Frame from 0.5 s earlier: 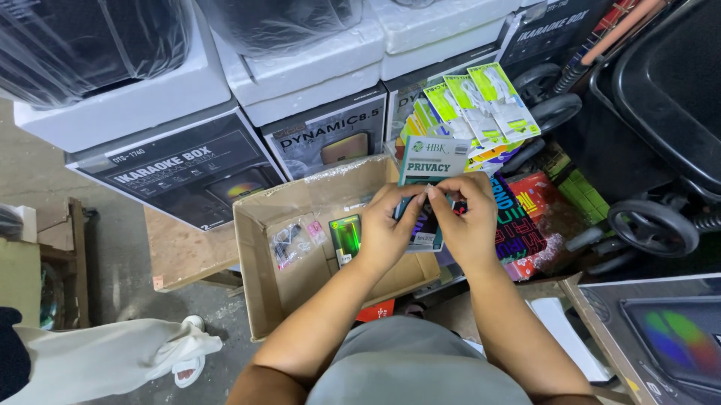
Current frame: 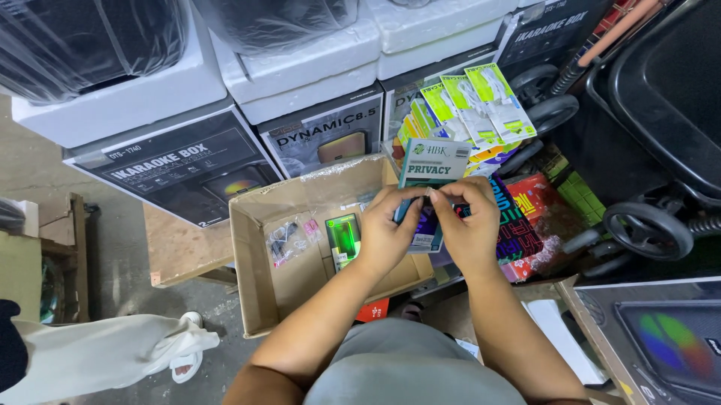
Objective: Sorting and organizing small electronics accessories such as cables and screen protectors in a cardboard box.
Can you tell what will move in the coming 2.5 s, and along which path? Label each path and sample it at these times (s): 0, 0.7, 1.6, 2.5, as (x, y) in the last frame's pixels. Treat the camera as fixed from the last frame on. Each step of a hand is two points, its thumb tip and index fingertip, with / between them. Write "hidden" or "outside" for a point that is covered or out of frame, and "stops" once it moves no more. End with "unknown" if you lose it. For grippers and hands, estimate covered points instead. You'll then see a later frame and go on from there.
stack of teal HBK privacy screen protector packs: (429, 196) (438, 194) (438, 196) (433, 225)
left hand: (418, 203)/(421, 191) (423, 200)/(399, 164) (423, 203)/(405, 168) (422, 214)/(411, 185)
right hand: (433, 195)/(442, 192) (435, 192)/(448, 191) (434, 192)/(447, 191) (456, 196)/(481, 188)

